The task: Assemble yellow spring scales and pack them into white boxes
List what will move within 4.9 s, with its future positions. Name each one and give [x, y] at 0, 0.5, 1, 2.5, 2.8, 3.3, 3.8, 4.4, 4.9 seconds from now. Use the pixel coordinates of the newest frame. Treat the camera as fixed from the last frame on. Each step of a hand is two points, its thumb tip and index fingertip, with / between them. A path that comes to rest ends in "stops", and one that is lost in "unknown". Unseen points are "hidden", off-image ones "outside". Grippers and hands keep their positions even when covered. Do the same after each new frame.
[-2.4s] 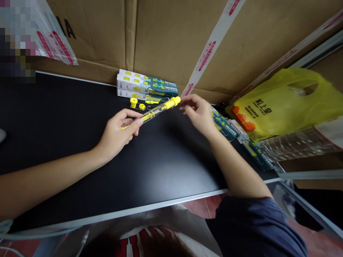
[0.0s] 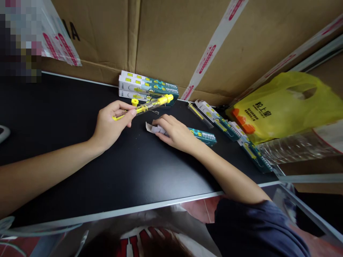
yellow and clear spring scale: [144, 109] [146, 111] [147, 112] [153, 128] [152, 131] [154, 136] [152, 128] [155, 118] [144, 124]
long white and teal box: [185, 134] [191, 141] [191, 140] [202, 135] [198, 138] [191, 140] [185, 126] [189, 121] [179, 134]
left hand: [135, 112]/[135, 112] [137, 115]/[137, 114] [140, 116]/[137, 115] [144, 126]/[143, 129] [145, 129]/[143, 132] [149, 137]/[142, 129] [145, 130]/[140, 126] [138, 113]/[132, 113] [145, 125]/[143, 122]
right hand: [156, 133]/[153, 126] [161, 125]/[160, 129] [160, 138]/[158, 130] [170, 141]/[162, 115] [163, 145]/[156, 118] [155, 146]/[149, 123] [174, 130]/[170, 125] [174, 127]/[171, 119] [162, 138]/[157, 126]

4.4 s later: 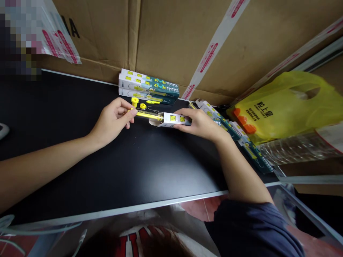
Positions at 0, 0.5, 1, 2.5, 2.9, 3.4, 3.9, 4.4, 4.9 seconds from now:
yellow and clear spring scale: [155, 117] [144, 123] [146, 123] [150, 132] [150, 137] hidden hidden hidden hidden
long white and teal box: [189, 121] [179, 134] [180, 132] [183, 139] stops
left hand: [138, 112]/[132, 112] [145, 124]/[143, 120] [143, 126]/[146, 118] [145, 134]/[156, 123] [147, 138]/[157, 129] [147, 142]/[156, 144] [144, 131]/[147, 127] [148, 131]/[145, 135] [149, 136]/[149, 138]
right hand: [174, 127]/[171, 118] [162, 137]/[158, 125] [161, 135]/[159, 123] [153, 144]/[158, 133] [151, 148]/[155, 135] [151, 153]/[153, 142] [153, 144]/[158, 133] stops

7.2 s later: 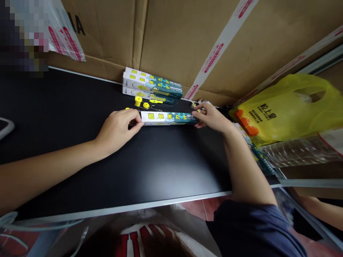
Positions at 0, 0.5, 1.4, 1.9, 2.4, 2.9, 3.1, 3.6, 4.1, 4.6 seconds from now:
long white and teal box: [169, 118] [161, 111] [168, 110] [175, 119] [174, 121] [169, 122] [169, 122] [170, 117] stops
left hand: [143, 123]/[139, 127] [129, 106]/[125, 108] [129, 106]/[126, 108] [144, 119]/[143, 120] [145, 123]/[151, 124] [142, 117]/[139, 113] [142, 117]/[140, 113] [137, 109]/[144, 111] [142, 115]/[138, 111] [141, 116]/[140, 111]
right hand: [189, 114]/[194, 111] [196, 117]/[191, 108] [206, 107]/[194, 105] [195, 129]/[189, 121] [186, 129]/[187, 120] [177, 132]/[186, 124] [177, 132]/[186, 123] [178, 129]/[186, 122] stops

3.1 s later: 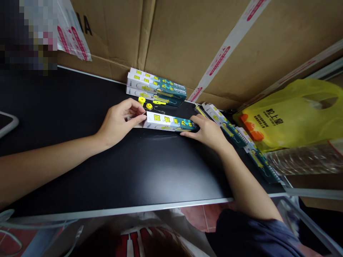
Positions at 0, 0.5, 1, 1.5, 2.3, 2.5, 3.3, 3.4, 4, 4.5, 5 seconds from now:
long white and teal box: [172, 124] [173, 119] [172, 120] [172, 119] [169, 119] [170, 119] [171, 118] [171, 119] [158, 114] [144, 114] [154, 108]
left hand: [145, 117]/[143, 114] [140, 110]/[147, 112] [144, 116]/[141, 111] [144, 117]/[143, 112] [142, 115]/[137, 111] [140, 113]/[135, 110] [139, 114]/[137, 119] [140, 117]/[138, 120] [130, 99]/[119, 99] [124, 90]/[114, 90] [125, 88]/[122, 86]
right hand: [179, 134]/[188, 126] [180, 131]/[189, 124] [180, 131]/[188, 125] [179, 130]/[188, 124] [179, 128]/[189, 124] [180, 129]/[190, 124] [183, 126]/[193, 121] [183, 126]/[193, 121] [180, 132]/[178, 121] [170, 147]/[166, 128] [175, 131]/[175, 122]

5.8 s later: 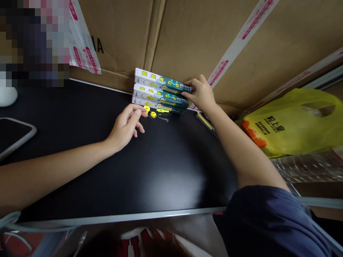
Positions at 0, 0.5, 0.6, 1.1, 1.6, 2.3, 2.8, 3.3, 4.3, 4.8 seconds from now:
flat yellow plastic rod: [205, 121] [205, 121] [205, 121] [205, 121] [205, 120] [205, 117] [159, 136] [161, 137] [158, 139] [159, 135]
left hand: [142, 111]/[145, 111] [144, 114]/[146, 119] [141, 112]/[144, 116] [140, 114]/[143, 116] [143, 117]/[145, 119] [144, 118]/[147, 119] [155, 138]/[159, 132] [155, 137]/[154, 137] [156, 141]/[161, 137] [155, 138]/[160, 134]
right hand: [183, 95]/[184, 85] [189, 93]/[186, 88] [180, 114]/[176, 113] [185, 126]/[185, 129] [208, 119]/[208, 121] [205, 120]/[202, 126] [172, 146]/[161, 139] [170, 141]/[171, 141] [170, 139]/[168, 142] [173, 130]/[170, 129]

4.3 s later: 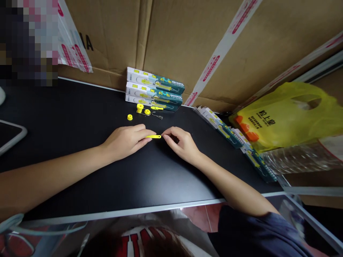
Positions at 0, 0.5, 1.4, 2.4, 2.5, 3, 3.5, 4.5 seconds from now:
round yellow plastic cap: [147, 112] [147, 112] [148, 112] [160, 126] [160, 127] [156, 130] [151, 135] hidden
right hand: [164, 136]/[162, 139] [167, 128]/[164, 127] [147, 114]/[146, 112] [160, 124]/[165, 126] [160, 128]/[165, 130] [156, 137]/[161, 131] [152, 143]/[154, 135] [154, 134]/[156, 139]

